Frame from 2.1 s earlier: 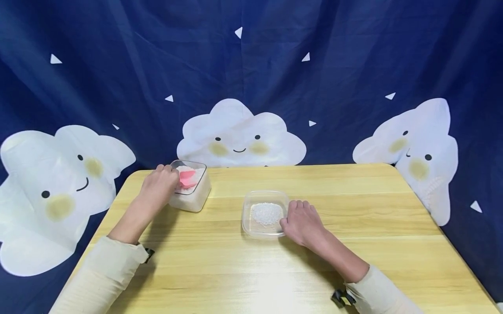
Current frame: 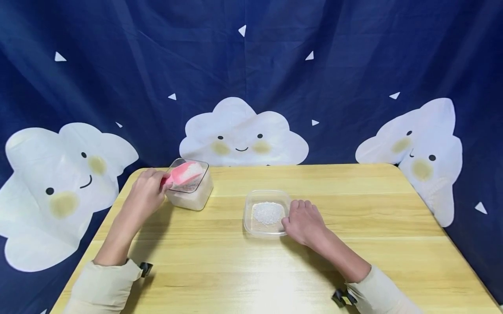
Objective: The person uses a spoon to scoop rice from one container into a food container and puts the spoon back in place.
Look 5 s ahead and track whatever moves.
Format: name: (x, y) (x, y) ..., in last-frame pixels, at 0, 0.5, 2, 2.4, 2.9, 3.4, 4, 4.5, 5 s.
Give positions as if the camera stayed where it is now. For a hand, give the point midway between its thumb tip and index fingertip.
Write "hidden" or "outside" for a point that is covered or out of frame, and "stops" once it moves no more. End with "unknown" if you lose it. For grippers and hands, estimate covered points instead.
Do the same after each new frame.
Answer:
pink plastic scoop: (183, 174) (189, 174) (228, 185) (237, 189) (244, 195) (248, 197) (251, 198) (253, 198) (256, 199)
left hand: (165, 180) (172, 180) (211, 190) (220, 192) (226, 194) (229, 195) (232, 195) (233, 194) (237, 193)

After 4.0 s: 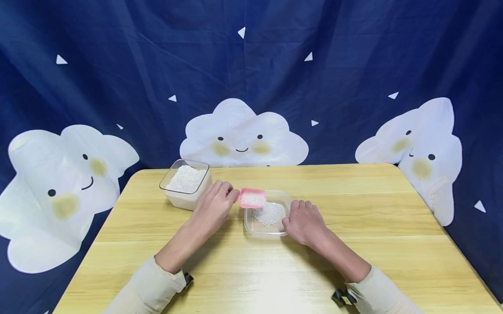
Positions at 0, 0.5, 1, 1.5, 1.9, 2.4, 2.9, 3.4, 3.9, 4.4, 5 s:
pink plastic scoop: (251, 198) (254, 198) (256, 199) (256, 197) (253, 191) (242, 182) (230, 176) (214, 167) (200, 163) (189, 164) (179, 166)
left hand: (232, 195) (233, 194) (237, 193) (240, 192) (233, 187) (220, 178) (208, 174) (191, 166) (177, 163) (164, 165) (158, 162)

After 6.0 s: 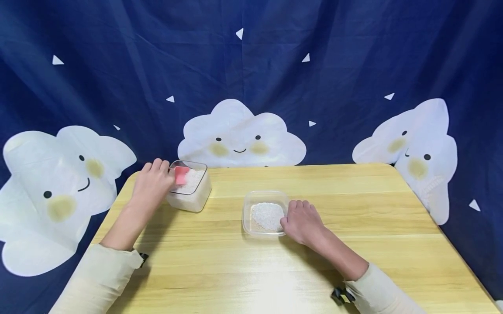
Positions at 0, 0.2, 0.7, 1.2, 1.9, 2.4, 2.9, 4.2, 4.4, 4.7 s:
left hand: (164, 171) (165, 172) (164, 173) (164, 175) (166, 177) (167, 182) (169, 180) (164, 183) (167, 182) (173, 183)

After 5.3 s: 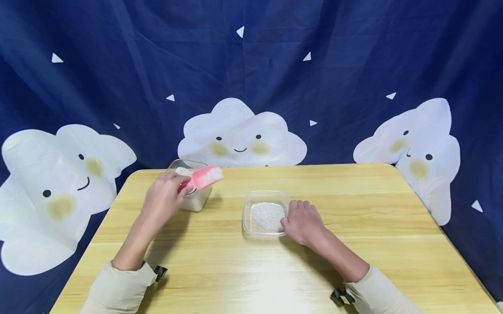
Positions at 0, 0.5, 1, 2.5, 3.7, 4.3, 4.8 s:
pink plastic scoop: (204, 178) (222, 182) (233, 189) (253, 199) (257, 200) (257, 197) (255, 193)
left hand: (187, 185) (205, 188) (217, 194) (238, 199) (235, 198) (240, 195) (237, 191)

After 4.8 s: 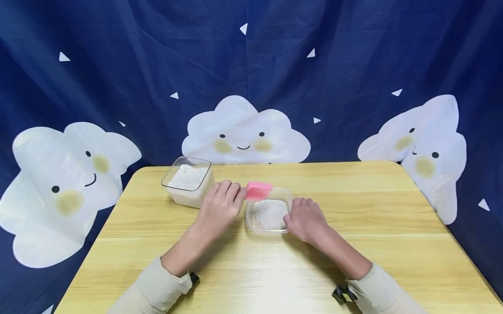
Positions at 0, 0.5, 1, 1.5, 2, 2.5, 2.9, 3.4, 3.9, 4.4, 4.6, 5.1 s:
pink plastic scoop: (258, 190) (243, 183) (227, 175) (212, 170) (204, 168) (199, 166) (193, 168) (187, 169) (184, 175) (188, 175) stops
left hand: (240, 189) (222, 183) (206, 176) (189, 171) (183, 169) (179, 169) (172, 169) (165, 170) (161, 175) (167, 173) (169, 174) (176, 177)

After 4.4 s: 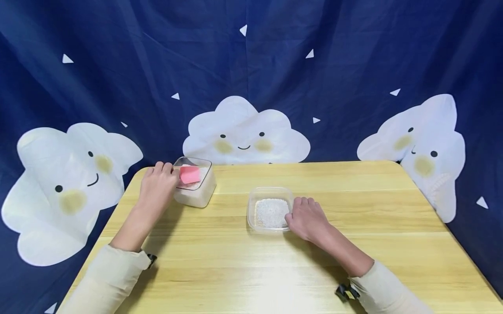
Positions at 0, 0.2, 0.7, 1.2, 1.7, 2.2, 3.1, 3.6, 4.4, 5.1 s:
pink plastic scoop: (189, 174) (190, 175) (192, 175) (192, 175) (191, 175) (190, 173) (187, 170) (192, 170) (209, 170) (229, 182)
left hand: (168, 172) (171, 174) (177, 176) (178, 177) (178, 178) (174, 180) (172, 178) (175, 177) (192, 178) (212, 189)

